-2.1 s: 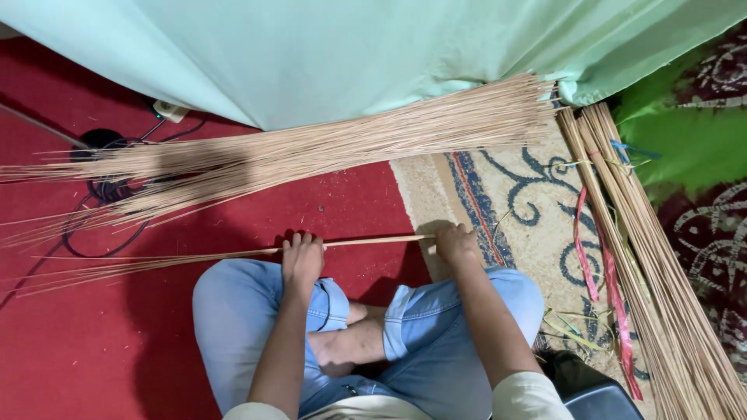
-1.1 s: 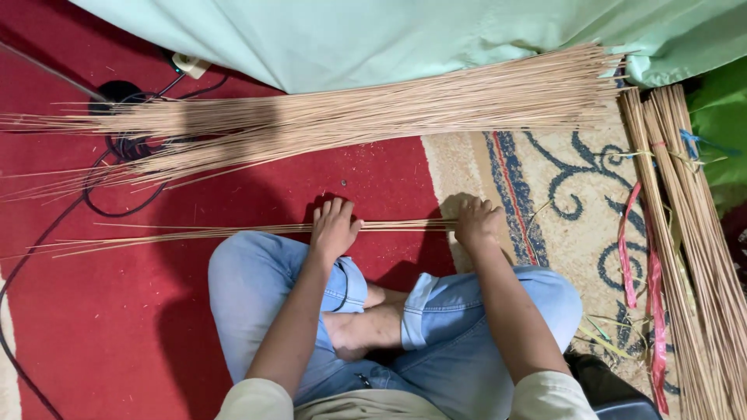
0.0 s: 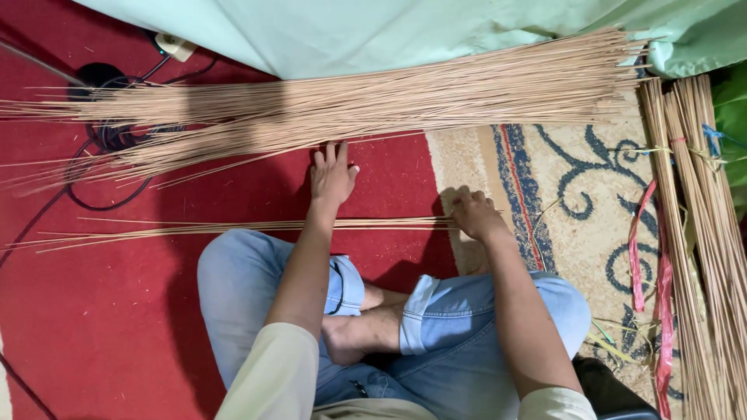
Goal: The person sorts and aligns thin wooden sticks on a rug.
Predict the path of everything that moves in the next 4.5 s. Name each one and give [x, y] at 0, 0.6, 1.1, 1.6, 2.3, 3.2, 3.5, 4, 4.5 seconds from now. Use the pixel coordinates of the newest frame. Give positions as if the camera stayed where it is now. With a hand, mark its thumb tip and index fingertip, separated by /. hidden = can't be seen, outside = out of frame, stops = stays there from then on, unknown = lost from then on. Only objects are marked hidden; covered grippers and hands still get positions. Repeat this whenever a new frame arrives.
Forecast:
single thin wooden stick: [216, 161] [220, 213] [230, 296] [209, 319] [390, 311] [391, 313] [386, 340] [287, 328] [220, 338]
left hand: [357, 169]/[345, 145] [323, 209]/[331, 195] [307, 280]/[302, 288] [285, 304]/[278, 317] [339, 315]/[324, 321] [281, 314]/[275, 316] [338, 339]/[326, 341] [319, 328]/[309, 330] [335, 337]/[329, 338]
right hand: [453, 213]/[456, 204] [461, 192]/[468, 157] [438, 282]/[428, 266] [488, 296]/[492, 290] [437, 317]/[434, 313] [469, 330]/[465, 325] [428, 352]/[424, 349] [456, 345]/[460, 343] [461, 346]/[470, 343]

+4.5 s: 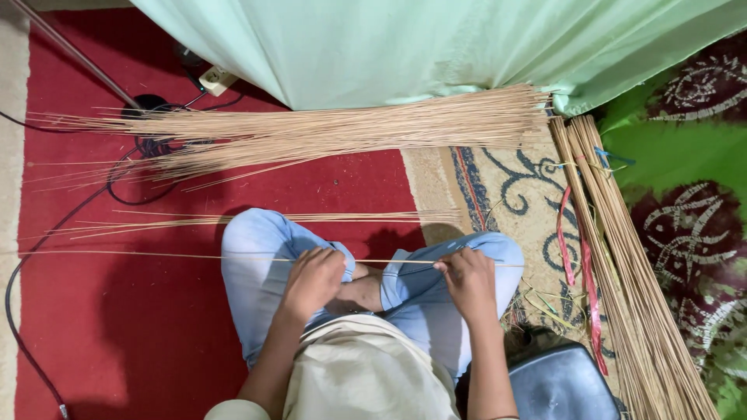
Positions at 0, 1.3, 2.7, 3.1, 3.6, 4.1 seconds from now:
single thin wooden stick: [259, 259] [283, 237] [251, 260] [248, 261] [367, 273] [412, 263]
left hand: [344, 267]/[339, 268] [320, 239]/[314, 244] [320, 259]/[311, 263] [323, 270]/[316, 273] [338, 274]/[331, 278] [347, 263]/[342, 268]
right hand: [436, 266]/[442, 265] [439, 260]/[444, 259] [430, 266]/[429, 267] [438, 274]/[435, 275] [427, 275]/[426, 273] [428, 266]/[427, 264]

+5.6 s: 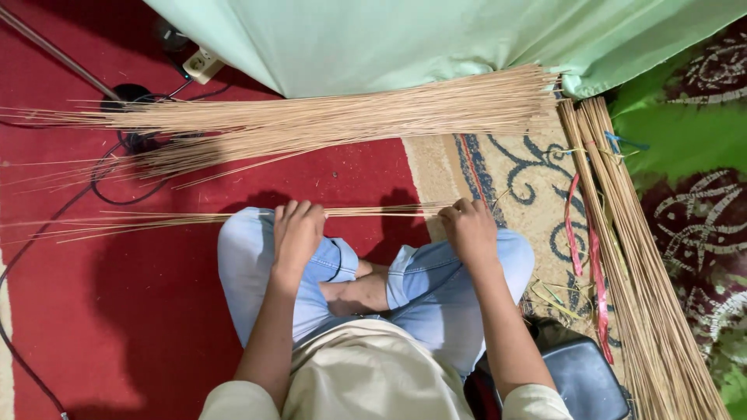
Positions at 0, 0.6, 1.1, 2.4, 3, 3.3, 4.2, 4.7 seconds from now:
small bunch of thin wooden sticks: [266, 213] [262, 212] [264, 214] [267, 206] [266, 230] [268, 227] stops
left hand: [326, 215]/[318, 221] [334, 222]/[327, 215] [334, 223]/[326, 223] [332, 211]/[322, 213] [308, 221]/[301, 230] [308, 220]/[303, 228] [316, 221]/[302, 224] [321, 221]/[306, 228]
right hand: [443, 220]/[444, 216] [405, 224]/[406, 198] [410, 231]/[402, 210] [463, 213]/[475, 208] [485, 199]/[489, 165] [479, 184]/[465, 182] [484, 183]/[474, 185] [512, 179]/[457, 187]

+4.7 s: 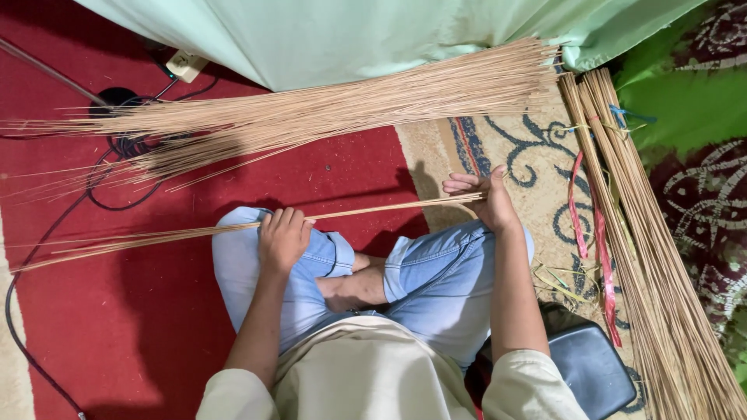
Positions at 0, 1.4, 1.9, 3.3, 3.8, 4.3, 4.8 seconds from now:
right hand: [506, 165]/[451, 176] [466, 187]/[467, 187] [454, 186]/[460, 187] [471, 174]/[467, 177] [475, 177]/[473, 172] stops

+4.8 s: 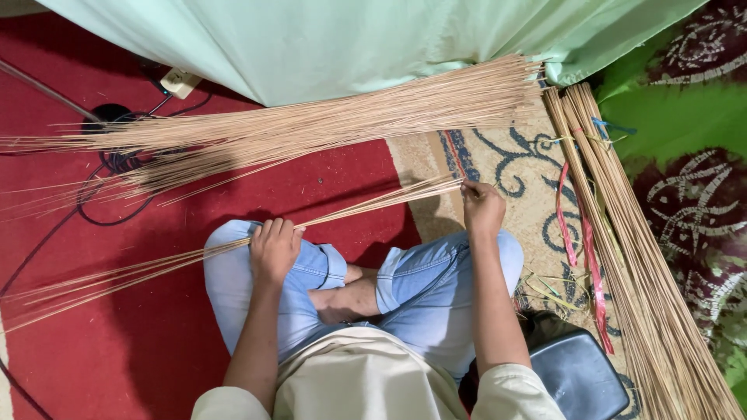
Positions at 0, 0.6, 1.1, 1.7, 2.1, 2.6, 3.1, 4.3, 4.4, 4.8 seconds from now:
left hand: [302, 227]/[289, 236] [300, 226]/[287, 235] [301, 228]/[288, 237] [302, 227]/[289, 236] [301, 228]/[288, 236] [301, 228]/[288, 236] [300, 227]/[287, 235] [329, 229]/[317, 235] [326, 227]/[314, 235] [328, 234]/[317, 228]
right hand: [464, 187]/[464, 182] [468, 182]/[468, 178] [462, 189]/[463, 188] [467, 184]/[465, 182] [467, 185]/[466, 182] [487, 180]/[479, 179] [459, 191]/[460, 180] [489, 180]/[472, 173] [486, 182]/[474, 169] [466, 187]/[464, 171]

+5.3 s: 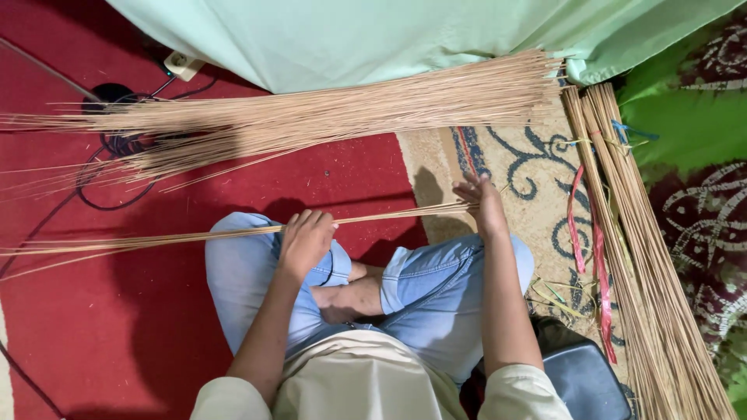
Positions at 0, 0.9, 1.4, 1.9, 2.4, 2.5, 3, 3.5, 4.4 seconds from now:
small bunch of thin wooden sticks: [247, 231] [249, 211] [247, 210] [249, 208] [250, 212] [253, 210] [257, 213] [259, 207] [259, 203]
left hand: [335, 227]/[325, 229] [317, 205]/[306, 209] [322, 208]/[310, 208] [318, 204]/[309, 206] [329, 209]/[320, 204] [331, 205]/[322, 204] [328, 205]/[328, 205] stops
right hand: [486, 176]/[467, 173] [429, 196]/[441, 195] [464, 175]/[464, 191] [466, 183]/[474, 203] [441, 192]/[452, 184] [441, 194]/[451, 180] [451, 205]/[451, 200] [447, 199]/[445, 193] [443, 194]/[440, 191]

